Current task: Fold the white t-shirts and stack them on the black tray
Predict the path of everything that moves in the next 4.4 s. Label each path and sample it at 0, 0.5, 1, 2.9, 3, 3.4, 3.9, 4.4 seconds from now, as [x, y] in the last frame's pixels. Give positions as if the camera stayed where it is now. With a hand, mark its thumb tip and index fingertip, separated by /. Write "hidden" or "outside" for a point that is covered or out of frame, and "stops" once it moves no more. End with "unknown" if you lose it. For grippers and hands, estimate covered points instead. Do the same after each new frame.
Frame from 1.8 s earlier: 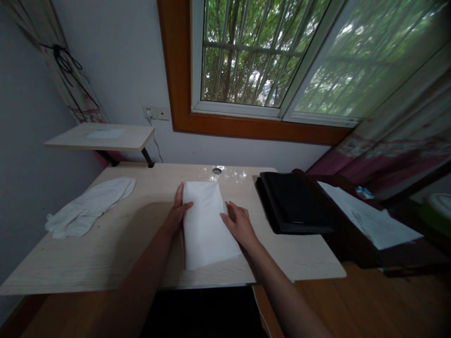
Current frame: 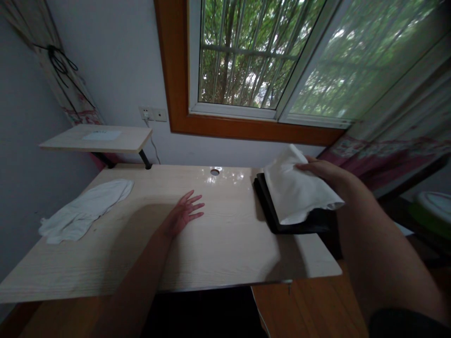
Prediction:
white t-shirt: hidden [290, 190] [290, 196] [295, 197] stops

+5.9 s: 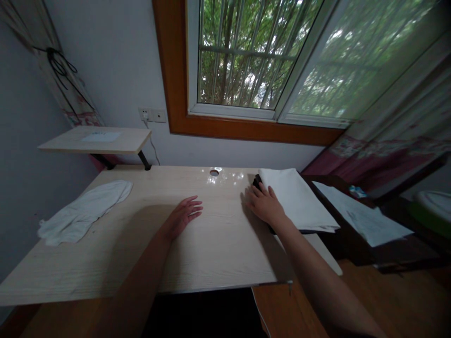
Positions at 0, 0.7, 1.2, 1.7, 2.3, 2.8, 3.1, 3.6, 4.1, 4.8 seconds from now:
white t-shirt: [84, 211] [84, 211] [84, 211] [88, 207] [201, 208] [200, 215] [202, 227] [188, 221] [194, 219] [196, 204]
left hand: [193, 207]/[196, 198] [191, 206]/[194, 198] [151, 196]/[151, 189] [115, 209]/[97, 198] [193, 229]/[188, 199] [180, 213]/[182, 204] [166, 206]/[168, 204] [163, 198]/[152, 186] [188, 221]/[184, 215] [148, 198]/[150, 196]
right hand: [248, 203]/[245, 193] [230, 215]/[229, 205] [232, 214]/[229, 206] [232, 214]/[229, 206] [213, 223]/[212, 206] [222, 208]/[217, 206] [226, 207]/[221, 208] [230, 207]/[225, 203] [221, 213]/[218, 210] [250, 200]/[253, 194]

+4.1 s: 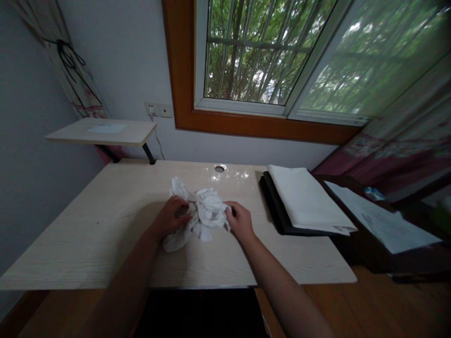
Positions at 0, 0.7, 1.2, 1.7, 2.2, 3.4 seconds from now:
white t-shirt: [198, 213] [200, 198] [202, 199] [203, 197] [197, 196] [198, 205]
left hand: [191, 216]/[188, 210] [152, 192]/[154, 189] [192, 219]/[197, 212] [180, 211]/[189, 204] [164, 195]/[169, 199] unknown
right hand: [226, 209]/[222, 206] [257, 197]/[260, 191] [222, 215]/[214, 203] [239, 206]/[232, 194] [228, 206]/[229, 203] [246, 196]/[247, 193]

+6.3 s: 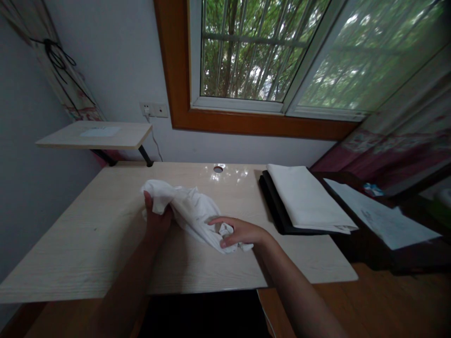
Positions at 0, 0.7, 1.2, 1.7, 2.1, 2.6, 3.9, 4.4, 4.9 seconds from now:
white t-shirt: [193, 212] [214, 218] [193, 218] [198, 217] [204, 233] [204, 248] [197, 259] [197, 260] [202, 257]
left hand: [172, 207]/[146, 192] [152, 211]/[149, 181] [164, 200]/[164, 185] [162, 225]/[167, 219] [170, 232]/[174, 232] [166, 225]/[155, 238] [128, 210]/[134, 200] [161, 212]/[166, 209] [161, 233]/[160, 231]
right hand: [222, 247]/[211, 226] [281, 190]/[279, 191] [232, 196]/[231, 191] [237, 232]/[232, 229] [240, 224]/[234, 224] [231, 242]/[240, 252] [233, 216]/[230, 206] [237, 215]/[239, 214] [248, 201]/[250, 200]

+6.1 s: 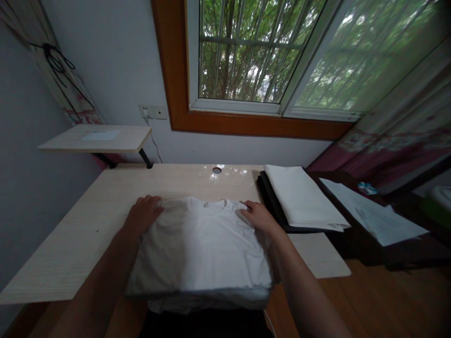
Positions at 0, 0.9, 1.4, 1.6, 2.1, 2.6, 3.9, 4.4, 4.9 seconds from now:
white t-shirt: [201, 250] [196, 244] [193, 242] [187, 240] [187, 240] [193, 240] [197, 236] stops
left hand: [161, 207]/[160, 201] [169, 194]/[170, 190] [162, 193]/[161, 185] [156, 193]/[155, 184] [161, 199]/[162, 200] [176, 208]/[177, 198] [174, 196]/[176, 188] [137, 205]/[138, 200] [127, 210]/[127, 202]
right hand: [242, 211]/[242, 210] [219, 196]/[218, 193] [220, 197]/[215, 191] [234, 199]/[230, 195] [244, 201]/[240, 195] [221, 200]/[217, 192] [225, 191]/[227, 182] [226, 190]/[228, 181] [228, 193]/[229, 186]

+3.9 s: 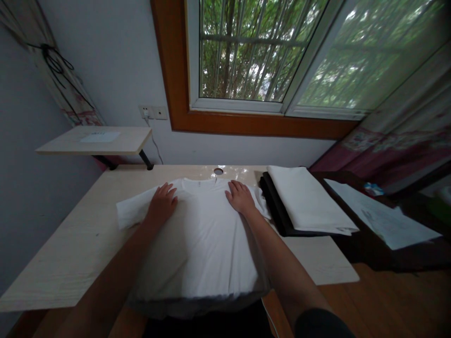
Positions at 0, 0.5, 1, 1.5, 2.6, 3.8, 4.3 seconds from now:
white t-shirt: [199, 239] [200, 239] [198, 239] [197, 239] [200, 226] [200, 226] [200, 220]
left hand: [175, 198]/[177, 190] [138, 208]/[139, 202] [128, 213]/[127, 204] [157, 218]/[159, 213] [170, 194]/[169, 185] [169, 211]/[169, 200] [172, 195]/[171, 186]
right hand: [228, 192]/[229, 183] [229, 192]/[230, 183] [231, 195]/[231, 187] [237, 211]/[234, 205] [232, 187]/[232, 179] [233, 204]/[232, 195] [231, 190]/[230, 182]

